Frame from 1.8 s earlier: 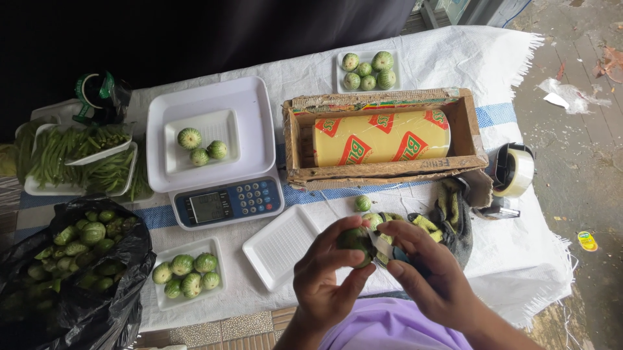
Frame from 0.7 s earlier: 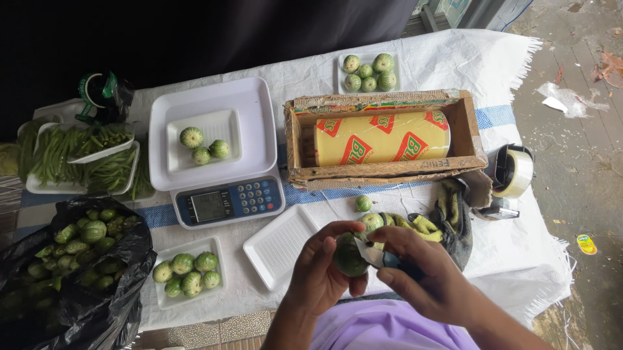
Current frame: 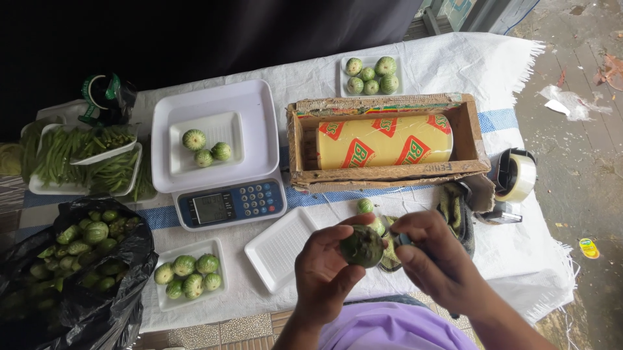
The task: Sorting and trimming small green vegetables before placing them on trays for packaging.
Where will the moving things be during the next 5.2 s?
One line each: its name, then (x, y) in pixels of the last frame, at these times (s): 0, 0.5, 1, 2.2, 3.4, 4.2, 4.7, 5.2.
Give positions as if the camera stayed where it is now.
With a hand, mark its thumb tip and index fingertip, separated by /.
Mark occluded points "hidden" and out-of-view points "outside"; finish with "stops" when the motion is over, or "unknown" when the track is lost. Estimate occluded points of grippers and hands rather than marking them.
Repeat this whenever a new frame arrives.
round green eggplant, medium: (361, 246) (274, 208) (212, 128) (219, 131) stops
round green eggplant, large: (376, 225) (376, 225) (376, 225) (371, 228) (367, 240) (362, 244) (362, 246) (366, 248)
blue utility knife: (405, 243) (364, 248) (373, 248) (399, 251) (402, 268) (404, 268) (408, 277) (409, 274)
left hand: (356, 272)/(350, 233) (282, 222)/(258, 191) (223, 135)/(217, 124) (371, 244)/(371, 215) (365, 251)/(365, 219) (376, 266)/(350, 234) (350, 279)/(349, 230) (365, 282)/(344, 253)
right hand: (403, 254)/(395, 236) (356, 250)/(355, 230) (363, 252)/(361, 239) (402, 254)/(396, 247) (397, 274)/(385, 241) (397, 276)/(387, 241) (397, 290)/(389, 254) (395, 286)/(392, 246)

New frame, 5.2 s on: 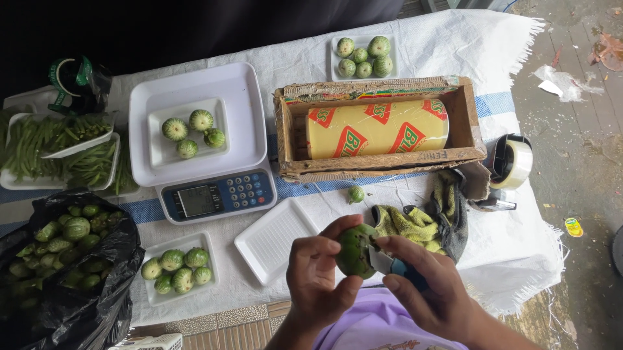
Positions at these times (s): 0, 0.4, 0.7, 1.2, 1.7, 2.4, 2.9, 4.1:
blue utility knife: (402, 269) (405, 274) (404, 273) (406, 274) (406, 265) (401, 260) (398, 261) (419, 288)
left hand: (357, 282)/(336, 251) (347, 286)/(348, 243) (366, 285)/(347, 253) (352, 295)/(353, 232) (377, 272)/(360, 270) (357, 274)/(342, 229) (369, 276)/(339, 225) (337, 279)/(347, 215)
right hand: (388, 281)/(385, 240) (395, 288)/(383, 249) (394, 287)/(385, 246) (399, 288)/(383, 249) (398, 278)/(388, 237) (392, 274)/(381, 234) (389, 275)/(377, 237) (376, 233)/(362, 202)

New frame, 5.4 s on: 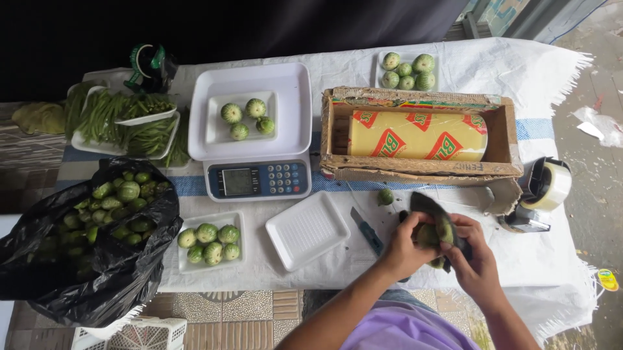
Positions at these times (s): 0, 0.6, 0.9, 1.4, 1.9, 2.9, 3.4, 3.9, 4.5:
round green eggplant, large: (426, 235) (432, 245) (439, 264) (216, 142) (219, 124) (225, 123) stops
yellow-green and black cloth: (440, 227) (418, 232) (428, 226) (435, 226) (435, 226) (435, 226) (435, 226) (435, 226) (442, 224)
left hand: (447, 248)/(436, 224) (449, 263)/(436, 231) (447, 290)/(440, 249) (227, 151)/(207, 129) (226, 139)/(215, 112) (219, 132)/(232, 120) (205, 124)/(200, 107) (209, 135)/(210, 128) (394, 205)/(392, 188)
right hand: (447, 245)/(446, 237) (444, 214)/(435, 221) (472, 207)/(461, 215) (330, 171)/(323, 163) (248, 136)/(251, 121) (252, 135)/(256, 117) (293, 124)/(301, 102) (483, 206)/(492, 212) (433, 237)/(442, 221)

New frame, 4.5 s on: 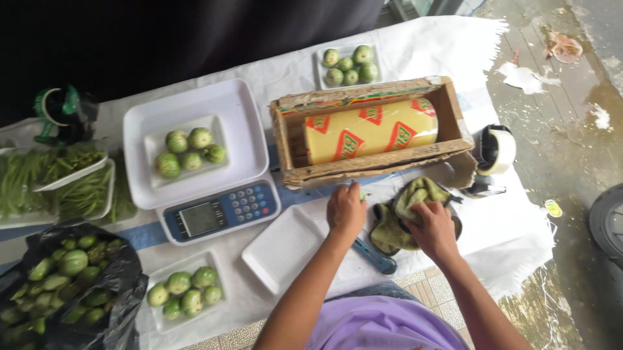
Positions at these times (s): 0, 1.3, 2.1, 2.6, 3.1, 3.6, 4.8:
round green eggplant, small: (358, 194) hidden (400, 194) (380, 198) (346, 209) (351, 215) (375, 236)
blue utility knife: (368, 253) (368, 253) (368, 253) (368, 253) (356, 240) (412, 234) (415, 246)
yellow-green and black cloth: (414, 214) (409, 216) (414, 236) (410, 219) (409, 208) stops
left hand: (364, 203)/(358, 187) (401, 215)/(391, 180) (407, 201)/(389, 187) (373, 203)/(370, 188) (359, 220)/(333, 199) (359, 230)/(345, 203) (388, 248)/(376, 229)
right hand: (407, 225)/(412, 208) (402, 204)/(409, 194) (413, 194)/(400, 206) (415, 200)/(424, 178) (353, 249)/(361, 233) (407, 225)/(393, 194) (407, 251)/(382, 219)

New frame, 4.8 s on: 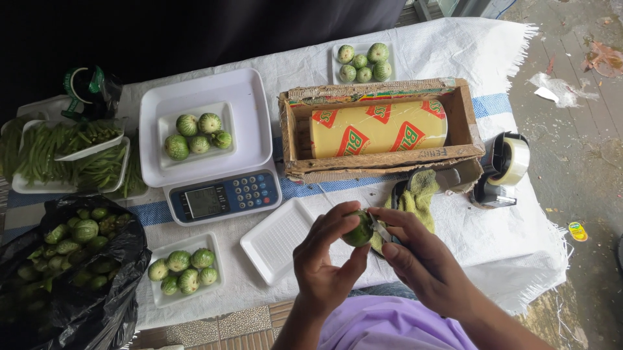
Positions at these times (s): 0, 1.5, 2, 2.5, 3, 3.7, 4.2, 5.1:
round green eggplant, large: (176, 147) (176, 147) (176, 147) (176, 147) hidden hidden (166, 127) (164, 121)
round green eggplant, small: (356, 228) (326, 213) (209, 219) (79, 211) (129, 132) (116, 127) (106, 124) (106, 124)
blue utility knife: (396, 243) (356, 219) (344, 230) (307, 234) hidden hidden hidden hidden
small green eggplant with stem: (222, 140) (222, 140) (222, 140) (222, 140) (222, 140) (237, 137) (228, 141) (237, 138)
left hand: (368, 241)/(356, 221) (338, 224)/(345, 199) (268, 231)/(278, 201) (176, 210)/(167, 193) (204, 138)/(195, 119) (205, 136)/(211, 124) (181, 141)/(177, 120) (123, 150)/(113, 134)
right hand: (386, 247)/(367, 214) (373, 222)/(368, 204) (348, 221)/(354, 202) (335, 208)/(335, 193) (234, 145)/(221, 124) (233, 144)/(225, 112) (236, 147)/(232, 107) (240, 150)/(243, 126)

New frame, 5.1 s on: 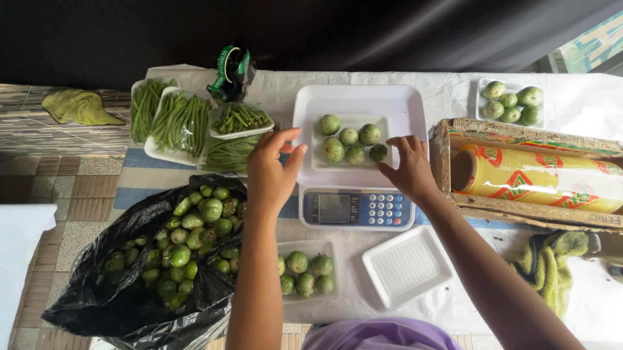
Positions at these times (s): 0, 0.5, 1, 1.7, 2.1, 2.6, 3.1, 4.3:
round green eggplant, medium: (369, 134) (369, 134) (369, 134) (369, 134) (369, 134) (389, 122) (563, 77) (594, 83)
round green eggplant, large: (329, 124) (329, 124) (329, 124) (329, 124) (329, 124) (349, 114) (522, 63) (542, 68)
round green eggplant, small: (349, 136) (349, 136) (349, 136) (349, 136) (349, 136) (399, 113) outside (600, 62)
white foam tray: (350, 141) (350, 141) (350, 141) (350, 141) (351, 140) (374, 130) (554, 84) (564, 89)
pale striped round eggplant: (333, 150) (333, 150) (333, 150) (333, 150) (333, 150) (354, 140) (527, 96) (552, 98)
small pale green eggplant: (355, 155) (355, 155) (355, 155) (355, 155) (355, 155) (378, 142) (553, 103) (573, 105)
small green eggplant with stem: (379, 153) (384, 150) (376, 153) (378, 157) (378, 157) (399, 146) (569, 107) (586, 108)
left hand: (303, 149)/(300, 131) (312, 154)/(309, 138) (321, 154)/(318, 140) (318, 127)/(312, 118) (319, 141)/(312, 144) (352, 133)/(327, 138) (522, 84)/(477, 85) (454, 112)/(449, 112)
right hand: (380, 166)/(390, 142) (385, 164)/(391, 141) (374, 164)/(381, 141) (374, 170)/(391, 135) (388, 140)/(391, 141) (406, 130)/(413, 125) (596, 81)/(589, 83) (608, 88)/(606, 86)

